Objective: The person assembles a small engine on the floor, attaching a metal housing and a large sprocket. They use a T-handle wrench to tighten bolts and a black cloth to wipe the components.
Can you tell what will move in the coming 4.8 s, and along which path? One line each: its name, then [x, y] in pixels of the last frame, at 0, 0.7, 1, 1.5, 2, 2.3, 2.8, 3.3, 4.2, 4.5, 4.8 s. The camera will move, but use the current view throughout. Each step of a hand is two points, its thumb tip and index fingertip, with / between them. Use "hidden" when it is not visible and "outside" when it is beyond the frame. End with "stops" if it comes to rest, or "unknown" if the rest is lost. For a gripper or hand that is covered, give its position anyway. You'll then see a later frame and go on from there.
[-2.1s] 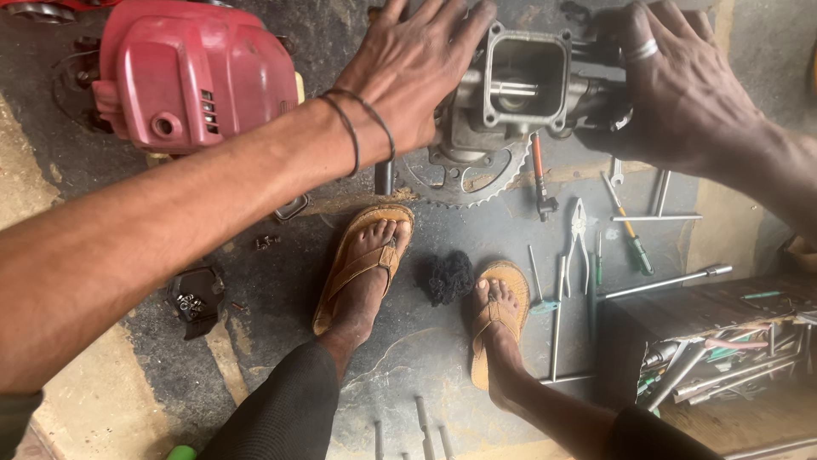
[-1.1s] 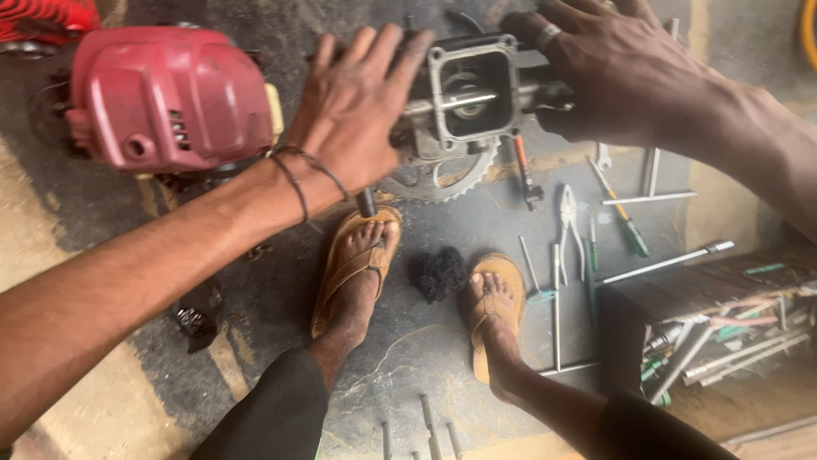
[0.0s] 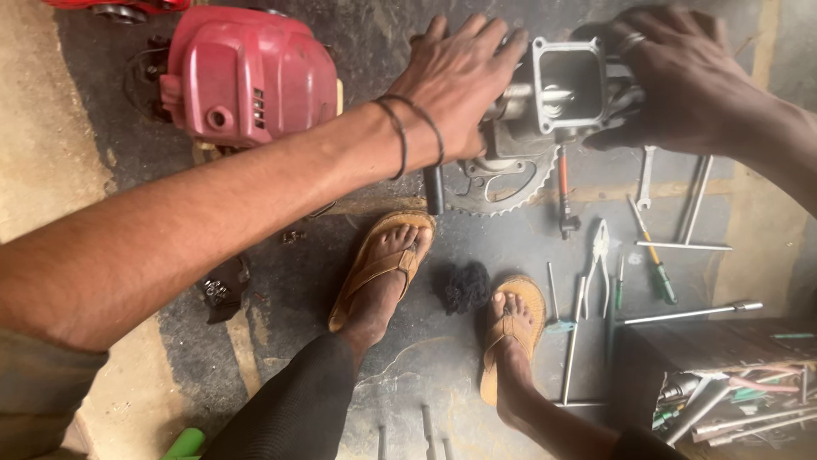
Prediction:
metal pump housing with brass fittings: [562, 92] [555, 133] [558, 133] [564, 128] [566, 117] [557, 137] [531, 120] [514, 129] [546, 122] stops
left hand: [463, 137]/[513, 30] [458, 118]/[528, 49] [453, 120]/[521, 53] [461, 112]/[530, 43] [468, 112]/[533, 31] [456, 141]/[529, 53] [475, 113]/[535, 91] [473, 180]/[515, 146] [319, 222]/[283, 179] [334, 198]/[321, 173] [328, 192]/[326, 177]
right hand: [589, 149]/[592, 27] [589, 152]/[603, 78] [589, 158]/[600, 87] [580, 160]/[594, 80] [581, 148]/[584, 91] [582, 145]/[597, 93] [558, 148]/[580, 116] [549, 191]/[550, 149] [627, 296]/[558, 257] [606, 295]/[554, 267] [594, 296]/[550, 274]

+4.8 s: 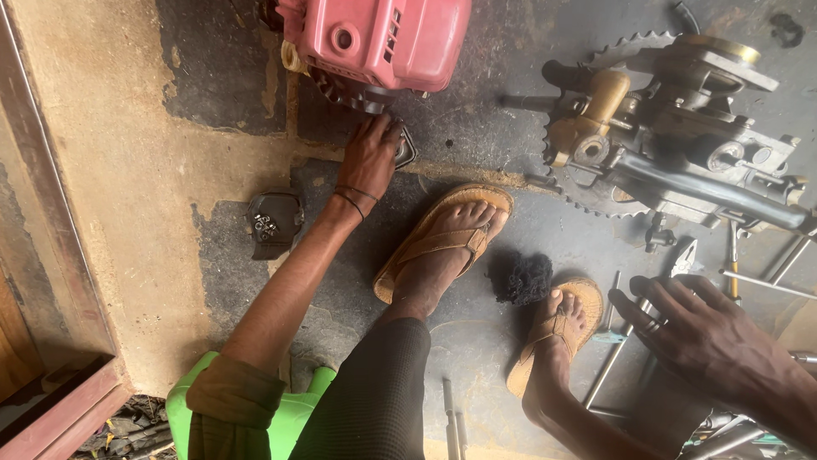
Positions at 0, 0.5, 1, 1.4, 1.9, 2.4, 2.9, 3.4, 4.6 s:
small metal bolts: hidden hidden hidden hidden hidden [383, 147] [385, 152] [338, 167] [360, 180]
left hand: [395, 142]/[398, 124] [373, 148]/[387, 131] [372, 147]/[387, 130] [374, 141]/[389, 127] [376, 143]/[389, 129] [382, 148]/[375, 160] [387, 152]/[385, 149] [326, 162]/[334, 165] [353, 163]/[362, 174]
right hand: [661, 336]/[621, 301] [658, 341]/[611, 307] [656, 353]/[608, 310] [660, 357]/[612, 316] [660, 359]/[613, 312] [659, 348]/[620, 322] [663, 355]/[617, 326] [661, 350]/[611, 318] [666, 351]/[637, 321]

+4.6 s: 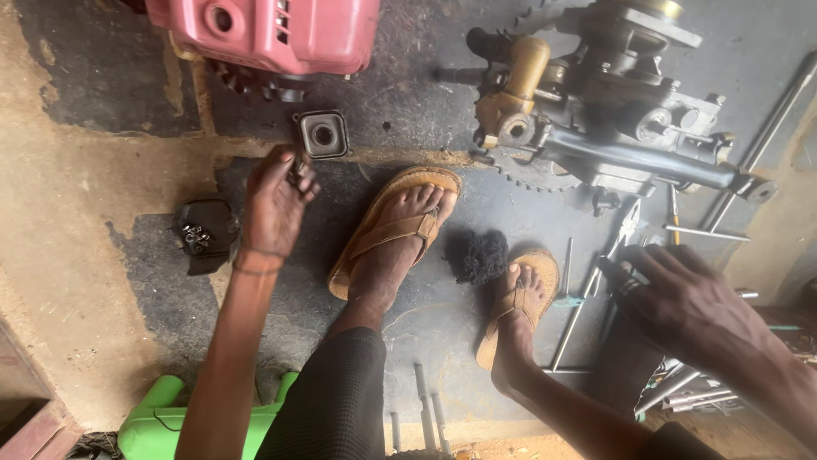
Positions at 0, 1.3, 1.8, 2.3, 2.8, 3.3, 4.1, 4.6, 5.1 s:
metal pump housing with brass fittings: [619, 121] [663, 124] [717, 121] [641, 112] [691, 173] [574, 271] [523, 212] [512, 199] [518, 191]
black cloth: [479, 256] [683, 283] [721, 285] [712, 155] outside [730, 262] [622, 222] [567, 190] [576, 176]
left hand: [290, 153]/[303, 164] [553, 164]/[546, 50] [676, 180]/[653, 64] [720, 165]/[681, 49] [735, 177]/[594, 108] [523, 264]/[475, 263] [466, 179]/[443, 196] [484, 177]/[461, 189] [479, 172]/[466, 173]
right hand: [634, 311]/[604, 285] [669, 309]/[656, 270] [705, 295]/[702, 261] [738, 134]/[695, 113] outside/[804, 219] [686, 243]/[676, 242] [621, 180]/[609, 184] [542, 184]/[544, 172] [557, 164]/[582, 157]

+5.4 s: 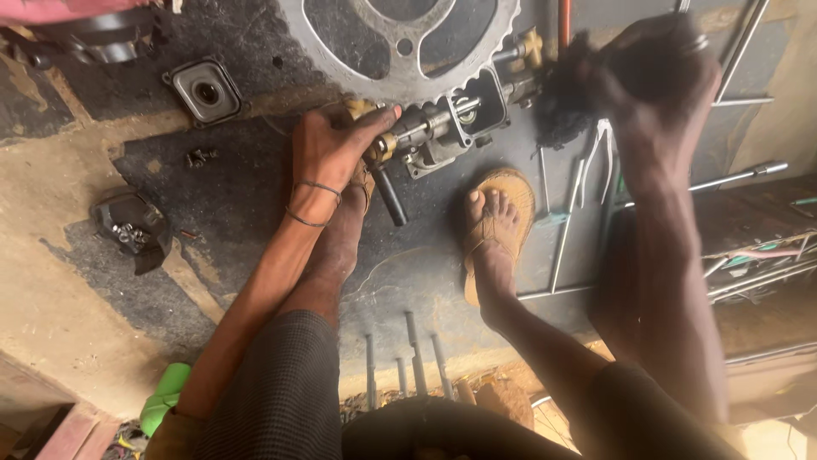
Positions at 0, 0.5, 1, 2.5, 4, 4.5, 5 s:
metal pump housing with brass fittings: [457, 118] [439, 130] [455, 128] [446, 151] [462, 157] [454, 161] [454, 159]
black cloth: [600, 79] [480, 98] [585, 75] [486, 135] [495, 148] stops
left hand: [388, 119]/[380, 127] [391, 113]/[372, 119] [386, 118]/[374, 129] [408, 145]/[385, 136] [415, 155]/[387, 146] stops
right hand: [579, 68]/[590, 54] [482, 87]/[497, 51] [573, 60]/[591, 42] [476, 141]/[463, 136] [504, 172]/[500, 163] [494, 144]/[484, 99] [482, 136]/[488, 120]

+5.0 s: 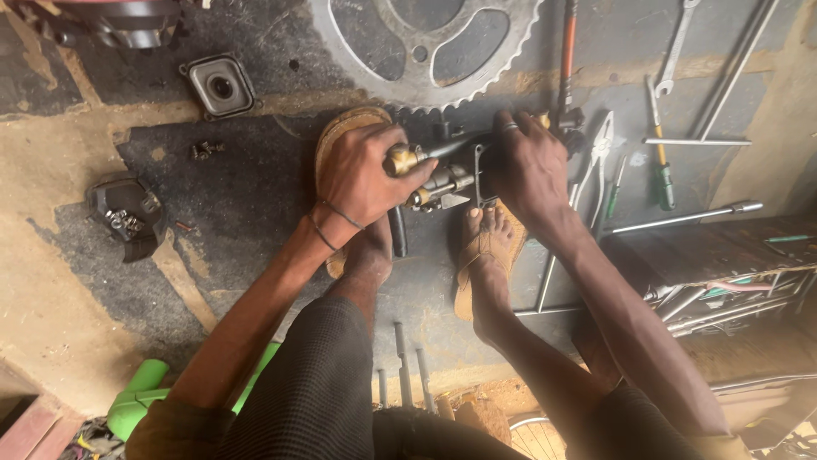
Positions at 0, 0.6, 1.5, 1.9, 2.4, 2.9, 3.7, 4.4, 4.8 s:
metal pump housing with brass fittings: [466, 169] [467, 162] [488, 185] [490, 181] [484, 184] [486, 183] [480, 180] [492, 182] [505, 177]
black cloth: [500, 160] [583, 154] [586, 198] [511, 214] [516, 199] [514, 200] [510, 200] [528, 215] [596, 204]
left hand: [426, 164]/[400, 155] [417, 162]/[395, 150] [453, 194]/[428, 168] [453, 197]/[428, 171] [453, 200]/[428, 173] [454, 196]/[428, 173] [453, 193]/[430, 168] [451, 188]/[432, 165] [456, 169]/[441, 145]
right hand: [494, 148]/[501, 133] [563, 178]/[558, 162] [578, 224]/[582, 192] [495, 252]/[491, 243] [521, 231]/[507, 202] [513, 235]/[494, 214] [504, 233]/[487, 204] [506, 241]/[498, 219] [564, 208]/[570, 184]

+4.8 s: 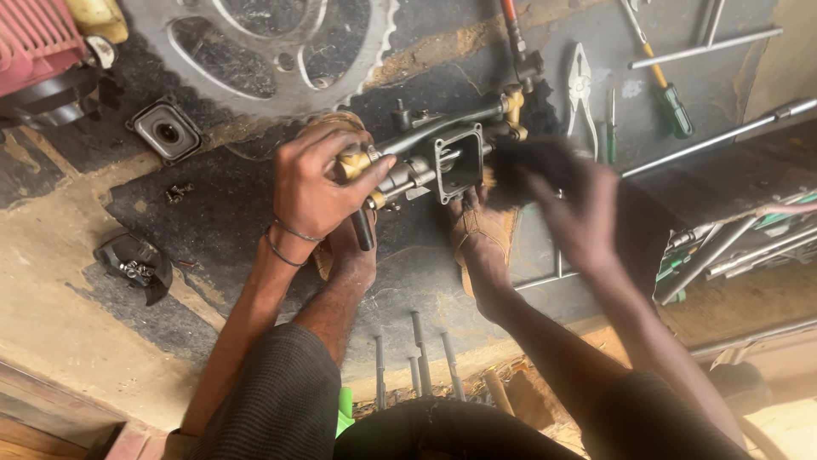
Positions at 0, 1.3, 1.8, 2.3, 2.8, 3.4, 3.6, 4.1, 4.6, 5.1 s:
metal pump housing with brass fittings: [443, 156] [439, 159] [430, 166] [431, 165] [436, 166] [432, 145] [435, 145] [438, 138] [422, 132] [430, 151]
black cloth: [530, 170] [539, 162] [465, 173] [562, 157] [579, 69] stops
square metal cover: [166, 132] [166, 132] [166, 132] [166, 132] [166, 132] [166, 132] [166, 132] [166, 132] [189, 125] [294, 205]
small metal bolts: hidden hidden hidden hidden hidden hidden [284, 185] [142, 151] hidden hidden
left hand: [388, 160]/[365, 138] [389, 161]/[363, 143] [388, 162]/[361, 146] [390, 163]/[364, 150] [389, 165]/[361, 146] [361, 144]/[335, 149] [304, 155]/[306, 144] [174, 138]/[156, 137] [223, 150]/[164, 110] [311, 254]/[272, 176]
right hand: [524, 174]/[525, 146] [542, 184]/[554, 143] [489, 200]/[460, 183] [584, 172]/[540, 141] [461, 204]/[436, 117] [463, 185]/[450, 107] [466, 191]/[452, 104] [454, 190]/[451, 97] [436, 171]/[433, 103] [439, 135]/[444, 105]

